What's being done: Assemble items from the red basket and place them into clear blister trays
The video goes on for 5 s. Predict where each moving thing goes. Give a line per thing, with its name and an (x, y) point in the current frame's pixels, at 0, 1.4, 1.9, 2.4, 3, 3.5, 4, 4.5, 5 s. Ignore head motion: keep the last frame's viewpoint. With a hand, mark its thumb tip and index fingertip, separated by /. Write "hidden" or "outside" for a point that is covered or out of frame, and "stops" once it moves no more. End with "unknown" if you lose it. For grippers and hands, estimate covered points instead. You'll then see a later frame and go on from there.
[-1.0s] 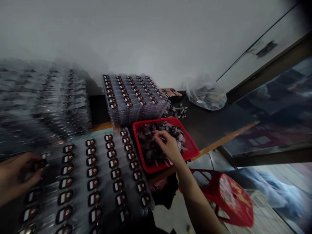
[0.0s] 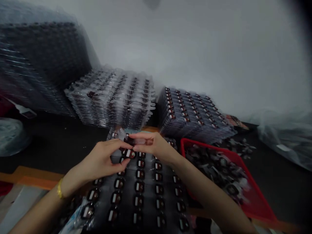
small black casing with white label: (129, 154) (133, 156) (134, 157) (136, 157) (138, 160) (142, 162) (146, 160) (151, 142) (147, 142)
small black cover with film tab: (129, 139) (139, 151) (139, 157) (138, 157) (140, 159) (143, 161) (146, 157) (151, 141) (147, 142)
left hand: (128, 158)/(132, 150) (131, 161)/(127, 153) (133, 162)/(127, 152) (137, 164)/(132, 148) (141, 165)/(139, 151) (146, 169)/(143, 154) (147, 162)/(145, 150) (152, 148)/(146, 137) (150, 147)/(151, 137)
right hand: (133, 148)/(128, 137) (145, 151)/(140, 153) (146, 158)/(139, 158) (149, 163)/(141, 161) (152, 167)/(138, 158) (155, 170)/(147, 161) (158, 168)/(147, 159) (151, 147)/(147, 143) (146, 151)/(143, 146)

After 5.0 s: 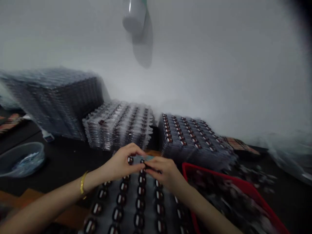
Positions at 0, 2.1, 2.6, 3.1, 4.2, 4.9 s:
small black casing with white label: (143, 162) hidden hidden (111, 101) stops
small black casing with white label: hidden (116, 173) (116, 173) (115, 170) (132, 165) (141, 170)
small black cover with film tab: hidden hidden hidden (191, 176) (142, 156) (149, 163)
right hand: (143, 171)/(140, 167) (229, 203)/(220, 198) (211, 196)/(204, 189) (196, 182)/(197, 174) (145, 158)/(140, 154) (153, 166)/(148, 162)

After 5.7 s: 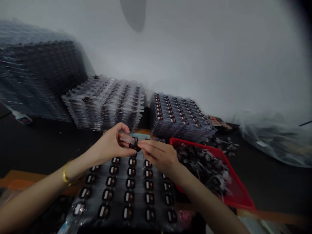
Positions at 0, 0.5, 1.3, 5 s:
small black casing with white label: (134, 147) (135, 149) (137, 145) (107, 79)
right hand: (143, 149)/(134, 147) (144, 151)/(134, 148) (146, 150)/(140, 144) (194, 155)/(193, 154)

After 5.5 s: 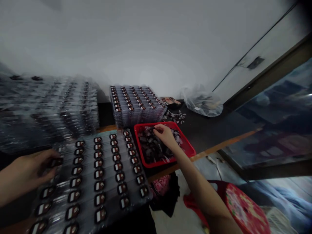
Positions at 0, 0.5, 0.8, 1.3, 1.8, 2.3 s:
small black casing with white label: (56, 162) (98, 154) (97, 154) (97, 150) stops
small black cover with film tab: (155, 130) (93, 143) (88, 144) (93, 140) (94, 142) (91, 148)
left hand: (60, 163)/(62, 161) (90, 158)/(98, 150) (88, 160)/(94, 151) (89, 158)/(82, 146) (88, 156)/(74, 143) (89, 157)/(78, 145)
right hand: (153, 130)/(152, 130) (96, 142)/(94, 137) (95, 146)/(88, 140) (99, 142)/(94, 138) (100, 144)/(93, 143) (99, 149)/(88, 151)

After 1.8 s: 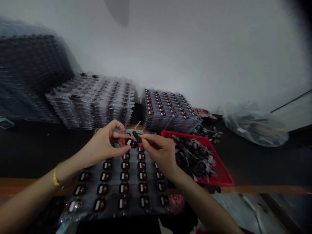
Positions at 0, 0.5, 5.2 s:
left hand: (131, 147)/(122, 133) (132, 149)/(123, 136) (86, 167)/(88, 166)
right hand: (142, 140)/(136, 138) (141, 144)/(132, 143) (150, 144)/(150, 141)

